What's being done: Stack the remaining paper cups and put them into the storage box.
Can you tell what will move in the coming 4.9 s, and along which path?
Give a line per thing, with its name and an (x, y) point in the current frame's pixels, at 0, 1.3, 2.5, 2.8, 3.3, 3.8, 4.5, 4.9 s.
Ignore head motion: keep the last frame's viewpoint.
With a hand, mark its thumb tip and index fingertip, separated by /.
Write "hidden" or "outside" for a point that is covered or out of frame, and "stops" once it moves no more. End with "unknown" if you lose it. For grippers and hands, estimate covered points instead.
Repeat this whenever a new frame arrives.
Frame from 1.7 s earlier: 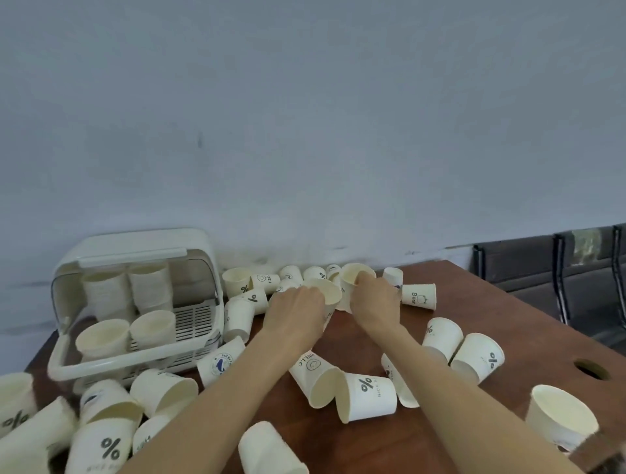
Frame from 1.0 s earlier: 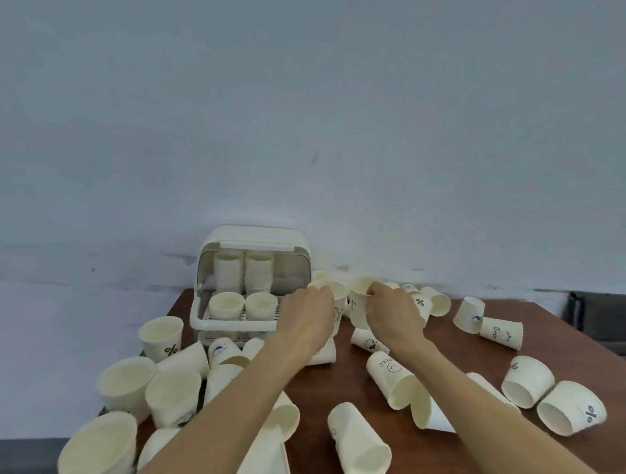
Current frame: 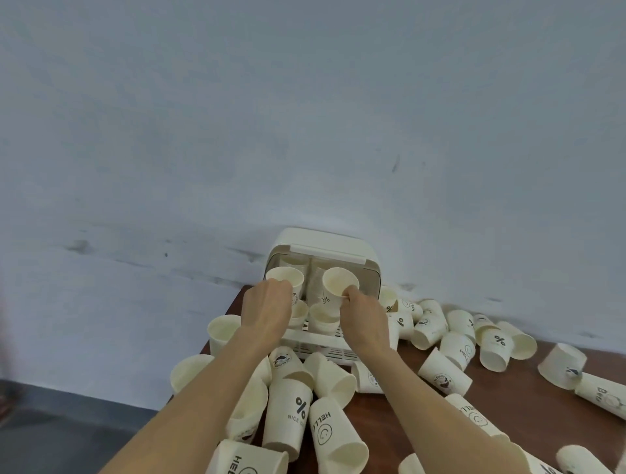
white paper cup: (287, 286) (287, 305) stops
white paper cup: (337, 288) (321, 311) stops
HELLO smiley paper cup: (474, 420) (474, 420) (474, 420) (474, 420) (474, 420) (477, 432) (475, 422) (451, 400)
percent-sign paper cup: (533, 463) (533, 463) (533, 463) (533, 463) (533, 463) outside (504, 435) (485, 424)
left hand: (273, 293)/(280, 293) (276, 320)/(275, 302) (321, 355)/(324, 346) (364, 410)/(369, 393) (438, 453)/(441, 441) (493, 458)/(516, 447) (468, 422)/(474, 410) (450, 392)/(453, 386)
right hand: (353, 299)/(347, 298) (335, 328)/(333, 313) (384, 369)/(372, 345) (427, 436)/(410, 405) outside/(482, 452) outside/(522, 459) outside/(524, 456) (518, 444)/(504, 430)

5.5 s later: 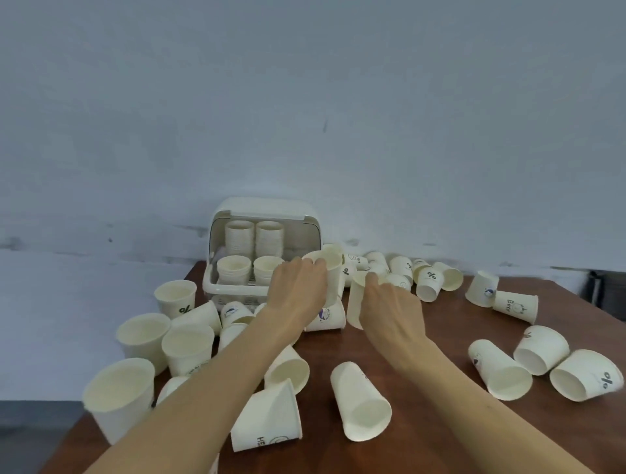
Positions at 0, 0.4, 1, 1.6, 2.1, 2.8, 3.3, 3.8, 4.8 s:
HELLO smiley paper cup: (327, 276) (272, 249) (228, 236) (236, 251) (237, 262) (231, 264) stops
percent-sign paper cup: (360, 298) (317, 266) (283, 236) (272, 258) (266, 266) stops
white printed paper cup: (540, 350) (540, 350) (540, 350) (540, 350) (540, 350) (540, 350) (540, 350) (540, 350) (559, 351)
percent-sign paper cup: (586, 375) (586, 375) (586, 375) (586, 375) (586, 375) (586, 375) (586, 375) (586, 375) (558, 378)
left hand: (312, 271)/(316, 270) (265, 242)/(266, 241) (215, 231)/(219, 242) (222, 247)/(225, 249) (227, 262)/(233, 253) (346, 244)/(350, 223) (441, 288)/(442, 266) (533, 345)/(525, 317) (560, 333)/(560, 325)
right hand: (375, 290)/(370, 282) (335, 272)/(328, 268) (300, 232)/(295, 230) (286, 257)/(280, 256) (277, 272)/(275, 257) (355, 256)/(357, 234) (489, 307)/(484, 279) (604, 334)/(582, 305) (606, 360)/(610, 364)

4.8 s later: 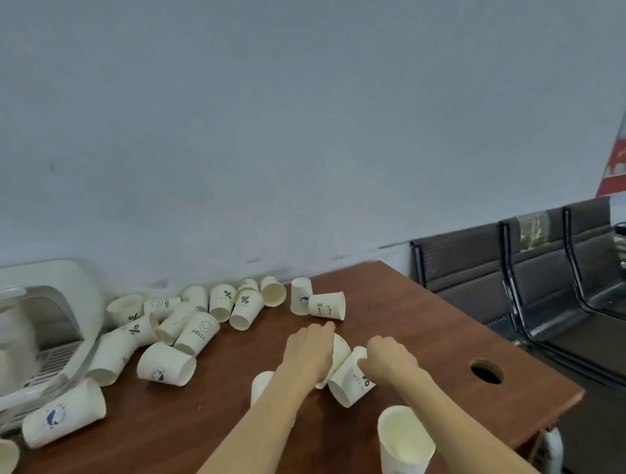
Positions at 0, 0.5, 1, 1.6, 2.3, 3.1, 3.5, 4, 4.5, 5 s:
white printed paper cup: (333, 359) (330, 359) (323, 362) (243, 340) (81, 382) outside outside outside outside outside
percent-sign paper cup: (352, 377) (353, 377) (351, 374) (290, 338) (175, 359) (27, 373) outside outside outside outside
left hand: (325, 343)/(328, 333) (317, 349)/(330, 326) (312, 339)/(321, 331) (225, 334)/(233, 334) (40, 382)/(50, 378) outside outside outside outside outside
right hand: (364, 357)/(370, 359) (357, 353)/(365, 354) (351, 353)/(361, 352) (290, 335)/(285, 333) (153, 358)/(155, 363) outside outside outside outside (53, 365)/(57, 333)

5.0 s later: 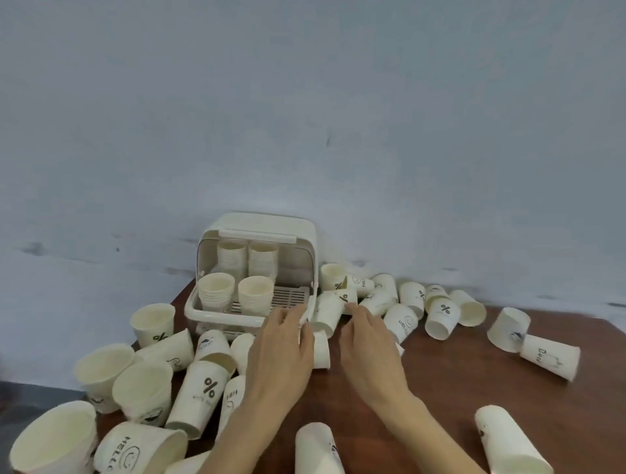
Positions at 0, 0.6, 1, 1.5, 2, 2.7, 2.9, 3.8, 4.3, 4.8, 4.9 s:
blue whale logo paper cup: (319, 350) (319, 350) (319, 350) (319, 350) (319, 350) (309, 350) (306, 351) (325, 331) (291, 296) (234, 269) (224, 259)
blue whale logo paper cup: (384, 346) (384, 346) (384, 346) (384, 346) (384, 346) (382, 340) (387, 340) (382, 329) (372, 323) (352, 323) (348, 320)
left hand: (307, 317)/(307, 294) (428, 384)/(437, 358) (396, 375)/(402, 351) (365, 372)/(363, 345) (348, 382)/(346, 345) (336, 386)/(339, 369) (334, 367)/(335, 353) (320, 334)/(323, 329) (289, 290)/(288, 288) (222, 265)/(225, 264) (211, 258)/(215, 257)
right hand: (348, 320)/(347, 293) (450, 382)/(444, 358) (429, 390)/(420, 367) (425, 392)/(425, 367) (381, 353)/(375, 331) (382, 334)/(381, 320) (394, 330)/(391, 325) (391, 318)/(389, 317) (379, 314)/(379, 316) (360, 319)/(359, 321) (356, 319)/(356, 321)

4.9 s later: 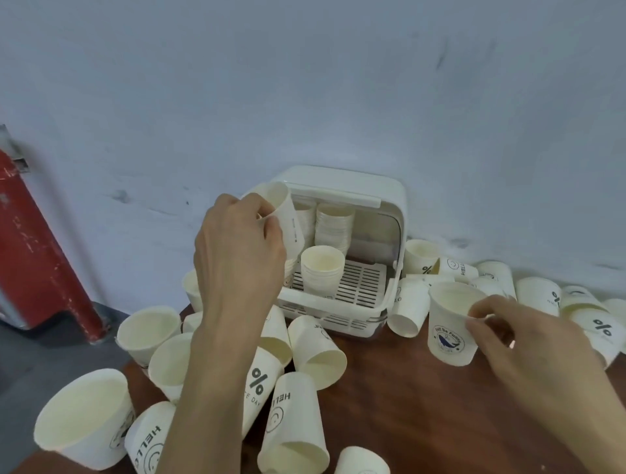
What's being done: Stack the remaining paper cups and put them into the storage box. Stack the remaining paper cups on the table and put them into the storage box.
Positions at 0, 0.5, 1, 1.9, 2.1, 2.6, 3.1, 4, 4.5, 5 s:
blue whale logo paper cup: (280, 217) (251, 207) (262, 214) (278, 236) (282, 242) (270, 247) (276, 252) stops
blue whale logo paper cup: (454, 324) (361, 239) (328, 239) (325, 249) (320, 257) (322, 258) stops
left hand: (260, 213)/(266, 212) (240, 221)/(245, 215) (262, 238)/(263, 213) (257, 241)/(261, 234) (258, 244)/(272, 242) (277, 259)/(282, 250) (318, 364)/(320, 339) outside/(470, 407) (613, 464)/(604, 400) (558, 329)/(550, 321)
right hand: (467, 324)/(469, 329) (370, 251)/(366, 251) (340, 253)/(337, 245) (340, 252)/(334, 254) (339, 258)/(331, 258) (333, 266)/(326, 246) (411, 370)/(397, 329) outside/(591, 454) outside outside

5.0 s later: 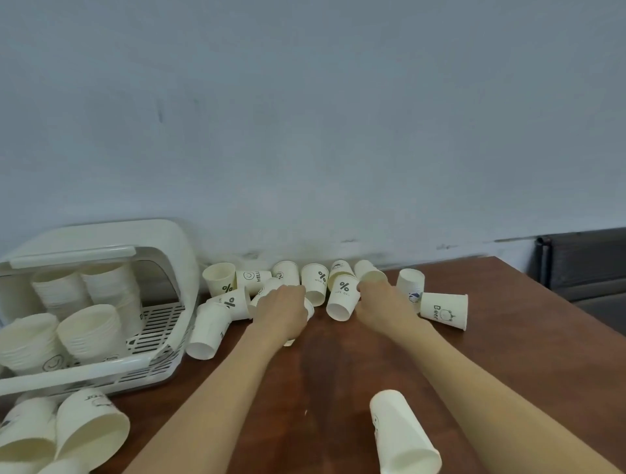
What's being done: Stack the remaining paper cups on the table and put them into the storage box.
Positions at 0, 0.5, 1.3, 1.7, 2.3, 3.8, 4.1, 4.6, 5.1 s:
HELLO smiley paper cup: (299, 318) (293, 324) (278, 319) (216, 319) outside (47, 325) stops
percent-sign paper cup: (343, 297) (337, 296) (319, 312) (278, 310) (78, 305) (74, 325) stops
left hand: (299, 304)/(299, 299) (296, 298)/(297, 295) (265, 296)/(265, 301) (186, 300)/(193, 303) outside outside/(1, 315) (21, 374)/(14, 315) (147, 395)/(150, 324) (325, 424)/(333, 362)
right hand: (365, 304)/(363, 301) (338, 286)/(351, 281) (329, 294)/(326, 299) (287, 295)/(285, 301) (73, 309)/(75, 314) (95, 366)/(80, 313) (122, 374)/(112, 316) (241, 372)/(239, 319) (402, 412)/(403, 343)

